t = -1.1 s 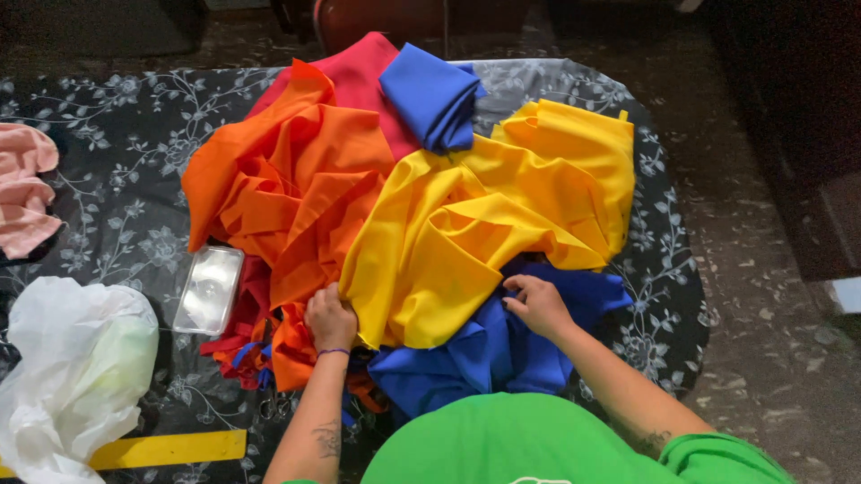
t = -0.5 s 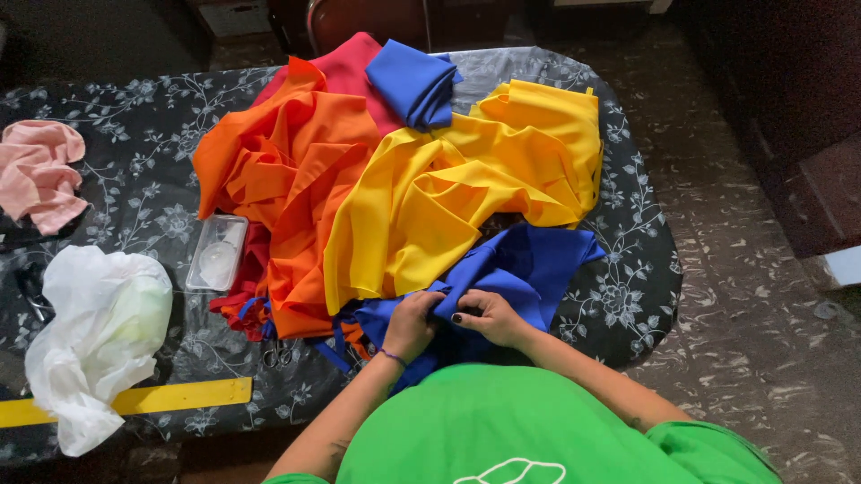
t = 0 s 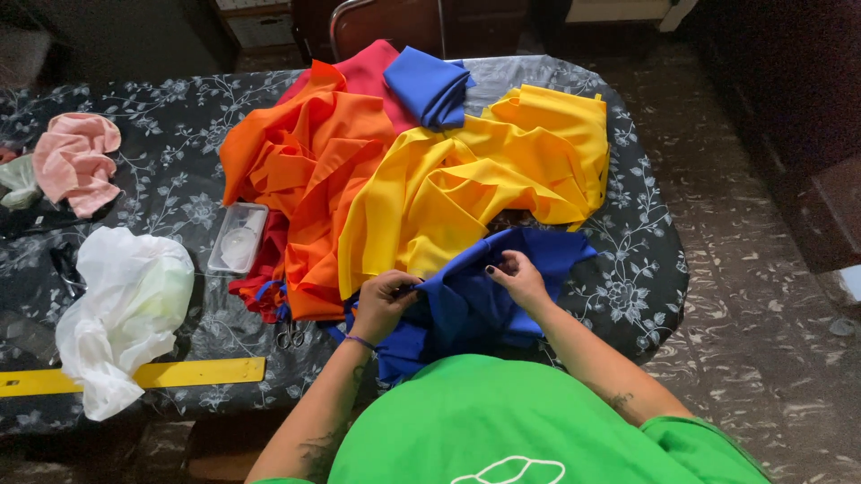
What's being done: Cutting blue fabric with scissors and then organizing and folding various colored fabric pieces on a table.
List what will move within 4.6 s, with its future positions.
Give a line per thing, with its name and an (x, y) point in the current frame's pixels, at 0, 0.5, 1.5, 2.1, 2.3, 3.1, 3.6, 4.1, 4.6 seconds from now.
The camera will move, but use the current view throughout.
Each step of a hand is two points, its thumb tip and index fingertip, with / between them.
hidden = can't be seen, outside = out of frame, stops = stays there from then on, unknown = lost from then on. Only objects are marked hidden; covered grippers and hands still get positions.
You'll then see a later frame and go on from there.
large dark blue fabric piece: (464, 302) (444, 288) (426, 245) (430, 258) (440, 265) (501, 243) (504, 264) (511, 136) (433, 160)
left hand: (424, 292)/(424, 281) (373, 248)/(375, 236) (392, 139)/(386, 135) (467, 242)/(475, 183) (457, 236)/(465, 224) (294, 193)/(300, 178) (521, 269)/(528, 234) (380, 289)/(341, 259) (366, 306)/(322, 276)
right hand: (486, 268)/(502, 253) (576, 218)/(578, 217) (448, 274)/(480, 223) (463, 220)/(465, 208) (482, 255)/(474, 248) (759, 180)/(754, 150) (487, 261)/(509, 184) (528, 83)/(522, 68) (469, 189)/(441, 160)

